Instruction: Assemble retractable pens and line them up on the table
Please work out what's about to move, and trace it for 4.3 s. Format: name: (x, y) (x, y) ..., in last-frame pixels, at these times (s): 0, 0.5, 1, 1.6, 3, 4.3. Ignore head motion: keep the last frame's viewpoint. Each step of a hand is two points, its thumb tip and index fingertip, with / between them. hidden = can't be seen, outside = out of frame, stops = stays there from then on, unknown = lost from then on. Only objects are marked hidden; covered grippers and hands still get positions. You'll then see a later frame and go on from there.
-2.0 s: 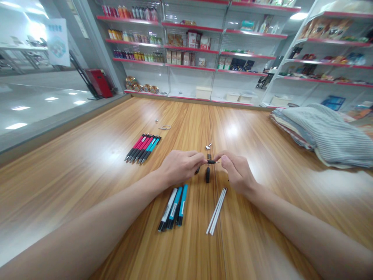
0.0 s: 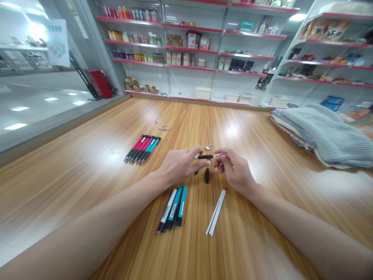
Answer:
white retractable pen with black grip: (203, 157) (206, 160) (206, 162) (212, 165) (208, 161) (208, 163)
left hand: (205, 161)/(199, 158) (207, 166)/(205, 160) (208, 166)/(204, 160) (207, 166)/(205, 162) (207, 164)/(203, 160) (207, 165)/(209, 163)
right hand: (222, 157)/(215, 154) (222, 158)/(214, 154) (222, 159)/(213, 155) (218, 162)/(209, 156) (216, 162)/(224, 172) (214, 164)/(222, 174)

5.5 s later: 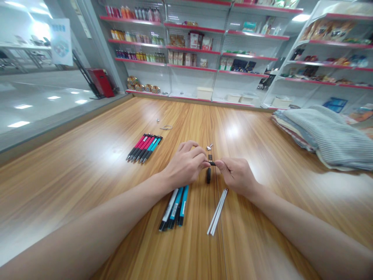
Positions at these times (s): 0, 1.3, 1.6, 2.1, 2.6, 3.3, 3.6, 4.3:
white retractable pen with black grip: (211, 163) (206, 152) (207, 154) (207, 154) (209, 151) (207, 150) (209, 152) (208, 154)
left hand: (209, 165)/(206, 164) (191, 139)/(189, 159) (196, 146)/(192, 161) (197, 146)/(192, 159) (198, 144)/(187, 155) (192, 140)/(188, 156) (196, 144)/(192, 155) (196, 145)/(197, 150)
right hand: (217, 164)/(226, 175) (225, 155)/(226, 164) (226, 155)/(224, 161) (226, 155)/(226, 164) (228, 153)/(228, 162) (227, 156)/(227, 164) (229, 157)/(231, 169) (228, 159)/(232, 169)

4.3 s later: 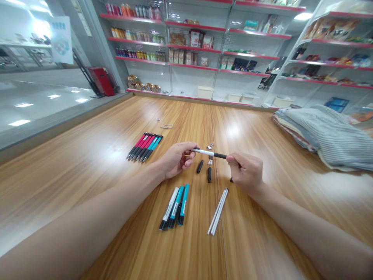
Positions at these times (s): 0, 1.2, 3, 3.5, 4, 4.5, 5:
white retractable pen with black grip: (209, 153) (200, 149) (126, 141) (131, 140) (132, 142) (132, 145) hidden
left hand: (197, 144)/(198, 149) (190, 136)/(191, 139) (138, 131)/(132, 129) (134, 143)/(133, 139) (138, 143)/(135, 139) (140, 143)/(139, 142) unknown
right hand: (229, 158)/(233, 168) (223, 163)/(228, 173) stops

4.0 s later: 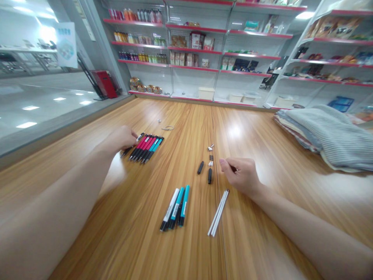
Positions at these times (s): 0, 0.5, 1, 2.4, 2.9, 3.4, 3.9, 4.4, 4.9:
teal pen barrel: (185, 205) (185, 205) (185, 205) (185, 205) (185, 205) (185, 205) (195, 209) (202, 170) (202, 153)
right hand: (222, 163)/(227, 174) (221, 163)/(228, 175) (222, 163)/(228, 175) (222, 162)/(227, 174) (220, 164)/(227, 174) (205, 200)/(190, 198) (204, 198)/(193, 201) (215, 173)/(203, 170) (220, 162)/(214, 158)

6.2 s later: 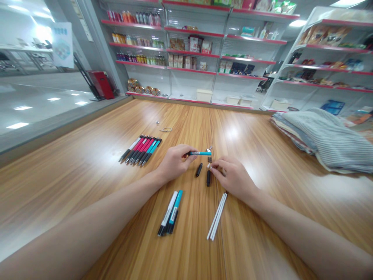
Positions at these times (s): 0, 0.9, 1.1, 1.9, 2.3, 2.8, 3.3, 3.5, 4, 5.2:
small white plastic pen insert: (210, 166) (212, 169) (210, 169) hidden hidden (214, 162) (214, 159) (216, 161) (216, 160) hidden
right hand: (214, 168)/(212, 168) (214, 169)/(215, 171) (213, 169)/(215, 172) (214, 171)/(215, 173) (218, 167)/(217, 169) (220, 163)/(213, 164) (218, 163)/(216, 162) (219, 162)/(219, 163) (221, 161)/(219, 160) (218, 164)/(215, 160)

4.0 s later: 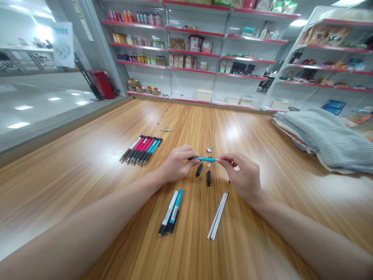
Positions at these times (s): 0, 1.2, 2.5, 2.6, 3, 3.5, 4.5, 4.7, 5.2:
teal pen barrel: (203, 159) (203, 159) (191, 152) (192, 151) (190, 158) hidden hidden hidden hidden
white ink refill: (221, 215) (221, 215) (221, 215) (221, 215) (218, 218) (207, 170) (211, 157) (209, 162) (212, 166)
left hand: (199, 161)/(202, 161) (200, 161)/(201, 161) (197, 154)/(200, 150) (198, 154)/(200, 152) (199, 158)/(194, 164) (196, 156)/(201, 155) (199, 159)/(197, 161) (202, 165)/(200, 164) (204, 169)/(204, 167)
right hand: (222, 160)/(219, 160) (219, 164)/(216, 160) (234, 178)/(232, 179) (231, 199)/(226, 198) (227, 206)/(227, 211) (216, 171)/(214, 172) (225, 157)/(222, 159) (219, 162)/(218, 164) (218, 167)/(219, 170)

